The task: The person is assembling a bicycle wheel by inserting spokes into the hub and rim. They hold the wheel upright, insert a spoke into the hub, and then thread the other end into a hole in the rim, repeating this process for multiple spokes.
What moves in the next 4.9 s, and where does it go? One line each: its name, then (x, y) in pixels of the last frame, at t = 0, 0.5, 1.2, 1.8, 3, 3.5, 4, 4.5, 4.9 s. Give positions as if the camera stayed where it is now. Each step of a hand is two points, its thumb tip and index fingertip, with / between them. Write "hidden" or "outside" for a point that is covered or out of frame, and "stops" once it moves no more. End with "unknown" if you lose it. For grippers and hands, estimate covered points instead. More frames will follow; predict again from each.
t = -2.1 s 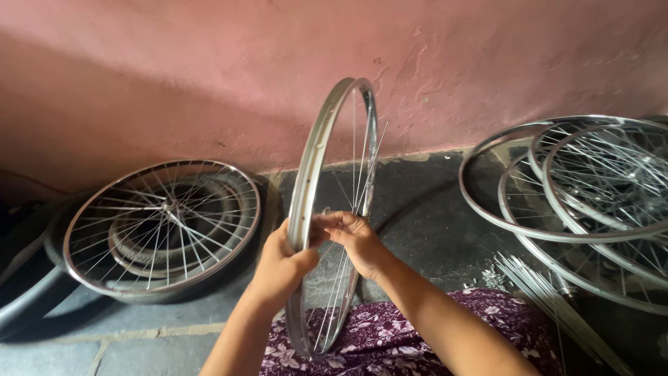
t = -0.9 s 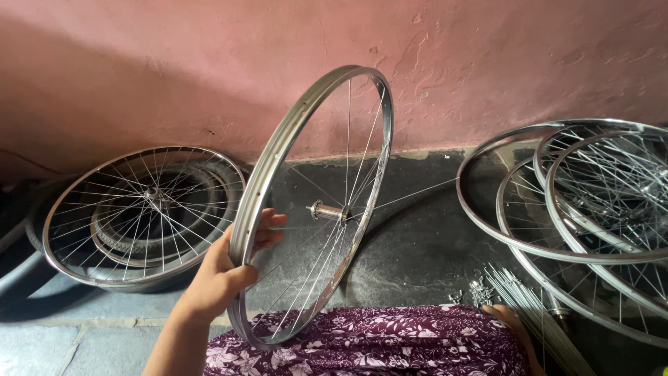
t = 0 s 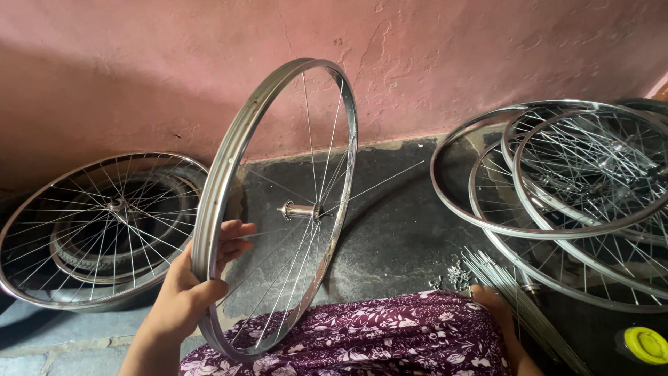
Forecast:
partly laced silver bicycle wheel: (284, 209) (277, 213) (273, 220) (274, 221) (291, 210) (303, 218) (319, 220) (307, 221) (300, 225)
left hand: (219, 293)/(238, 222) (219, 297)/(235, 228) (219, 309)/(235, 241) (222, 310)/(241, 242) (309, 249)/(299, 217) (323, 257)/(336, 253) (337, 260)/(345, 264) (332, 245)/(341, 246) (333, 239)/(339, 235)
right hand: (468, 289)/(467, 283) (501, 323)/(496, 311) (620, 224)/(614, 228) (585, 188)/(580, 192) (331, 335)/(331, 331) (328, 359)/(330, 352) outside/(344, 374) (391, 305)/(389, 302) (339, 253)/(335, 242)

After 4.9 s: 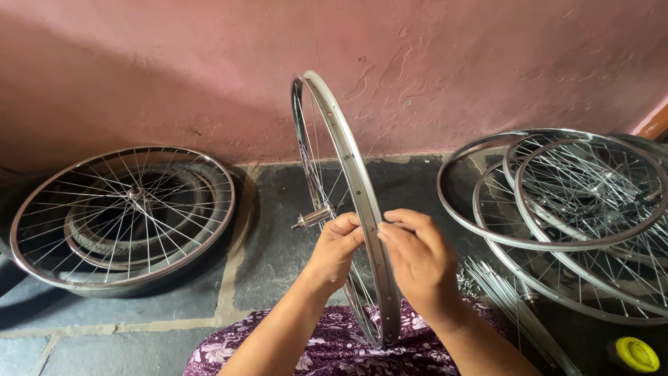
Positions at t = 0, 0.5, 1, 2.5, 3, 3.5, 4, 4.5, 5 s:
partly laced silver bicycle wheel: (343, 211) (344, 209) (346, 209) (342, 209) (340, 209) (335, 201) (307, 200) (307, 203) (313, 210)
left hand: (367, 228)/(372, 226) (371, 228)/(377, 225) (371, 229)/(378, 224) (362, 234)/(370, 233) (358, 233)/(367, 231) (325, 223)/(338, 207) (242, 245)/(253, 203) (256, 253)/(265, 219) (264, 282)/(275, 250)
right hand: (384, 235)/(384, 223) (379, 234)/(379, 223) (379, 238)/(377, 227) (370, 326)/(394, 293) (368, 323)/(395, 294) (333, 327)/(347, 294) (365, 221)/(378, 206) (319, 206)/(305, 191) (312, 201)/(325, 211)

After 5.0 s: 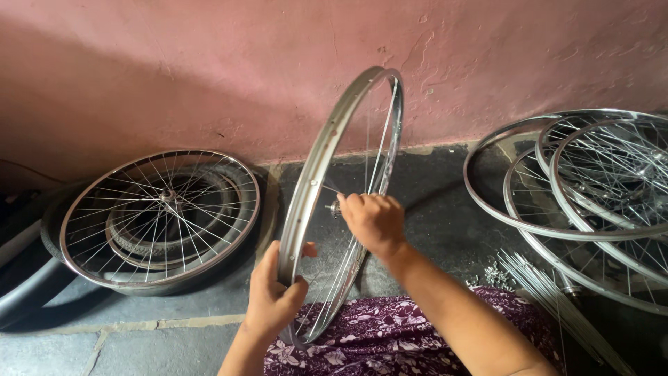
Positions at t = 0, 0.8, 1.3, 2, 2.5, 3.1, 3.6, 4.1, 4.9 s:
partly laced silver bicycle wheel: (340, 207) (336, 209) (334, 211) (333, 210) (318, 212) (341, 185) (350, 184) (372, 200) (376, 205)
left hand: (297, 280)/(306, 248) (301, 314)/(291, 285) (295, 339)/(292, 314) (323, 224)/(333, 198) (285, 320)/(297, 276) (294, 257)/(308, 202) (313, 253)/(322, 210) (421, 258)/(409, 239) (412, 251)/(418, 256)
right hand: (338, 198)/(352, 208) (342, 197)/(338, 195) (334, 217)/(331, 213) (337, 214)/(332, 211) (441, 255)/(435, 242) (505, 296)/(509, 290) (522, 283)/(524, 282) (413, 342)/(411, 335) (423, 335)/(415, 333)

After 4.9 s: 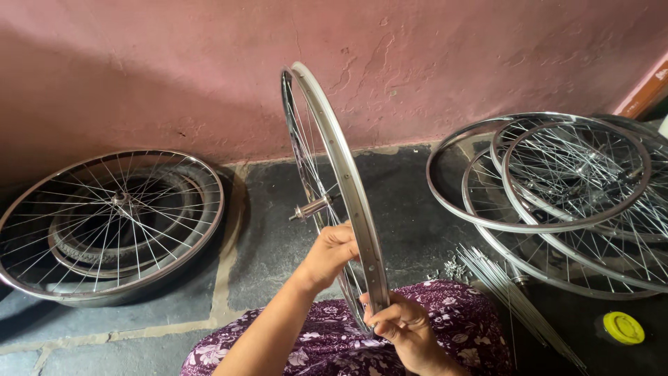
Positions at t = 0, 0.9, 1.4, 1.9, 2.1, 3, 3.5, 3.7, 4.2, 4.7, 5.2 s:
small metal spoke nipple: (372, 327) (384, 322) (390, 243) hidden hidden hidden hidden hidden hidden hidden hidden
left hand: (367, 246)/(373, 251) (373, 247)/(374, 245) (371, 238)/(375, 236) (365, 238)/(372, 234) (365, 239)/(370, 234) (364, 240)/(371, 235) (363, 239)/(370, 237) (362, 242)/(369, 236) (362, 235)/(374, 239) (360, 244)/(368, 240) (358, 246)/(366, 242)
right hand: (378, 326)/(371, 325) (394, 315)/(388, 314) (397, 249)/(396, 236) (373, 246)/(370, 231) (375, 244)/(375, 232) (371, 248)/(372, 239) (368, 248)/(369, 238) (370, 254)/(369, 244) (372, 260)/(367, 242) (368, 298)/(395, 262) (362, 316)/(385, 279)

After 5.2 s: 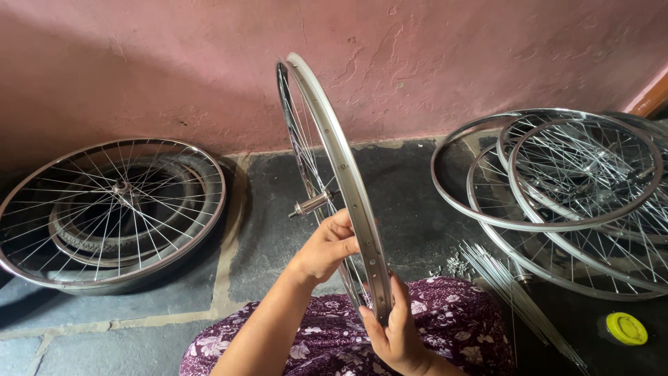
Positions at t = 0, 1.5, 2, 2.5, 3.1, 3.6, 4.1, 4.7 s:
partly laced silver bicycle wheel: (334, 195) (341, 193) (340, 195) (335, 192) (300, 184) (307, 182) (309, 183) (309, 188)
left hand: (362, 241)/(370, 238) (367, 236)/(376, 241) (367, 238)/(375, 238) (334, 222)/(347, 199) (232, 256)/(242, 215) (239, 240)/(251, 207) (247, 245)/(257, 213) (251, 269)/(260, 240)
right hand: (364, 312)/(389, 275) (365, 312)/(393, 275) (365, 313)/(393, 278) (346, 304)/(377, 265) (336, 251)/(325, 238) (300, 267)/(296, 261) (314, 185)/(303, 169) (314, 176)/(325, 161)

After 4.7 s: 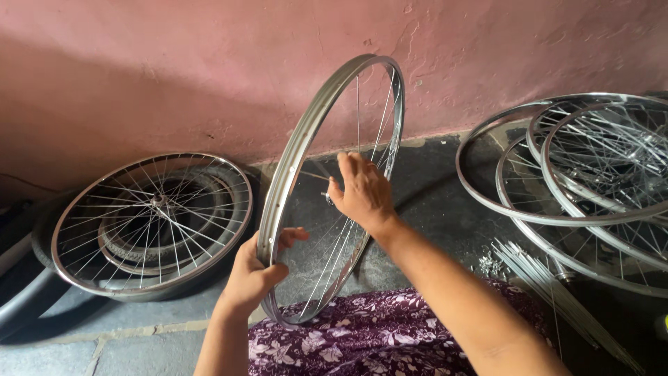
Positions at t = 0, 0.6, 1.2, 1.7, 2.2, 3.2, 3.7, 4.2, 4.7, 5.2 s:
partly laced silver bicycle wheel: (332, 190) (329, 196) (334, 191) (323, 210) (314, 210) (330, 197) (337, 194) (349, 190) (359, 198) (366, 196)
left hand: (280, 272)/(287, 244) (282, 283)/(289, 230) (301, 292)/(300, 269) (300, 239)/(300, 197) (269, 332)/(279, 295) (288, 291)/(290, 228) (306, 279)/(315, 246) (369, 240)/(368, 217) (390, 251)/(406, 238) (399, 229)/(404, 229)
right hand: (336, 178)/(346, 163) (328, 219)/(319, 192) (346, 184)/(342, 183) (323, 211)/(321, 212) (422, 240)/(417, 231) (481, 274)/(480, 268) (529, 279)/(523, 273) (514, 297)/(509, 284) (397, 337)/(396, 328) (398, 338)/(400, 329)

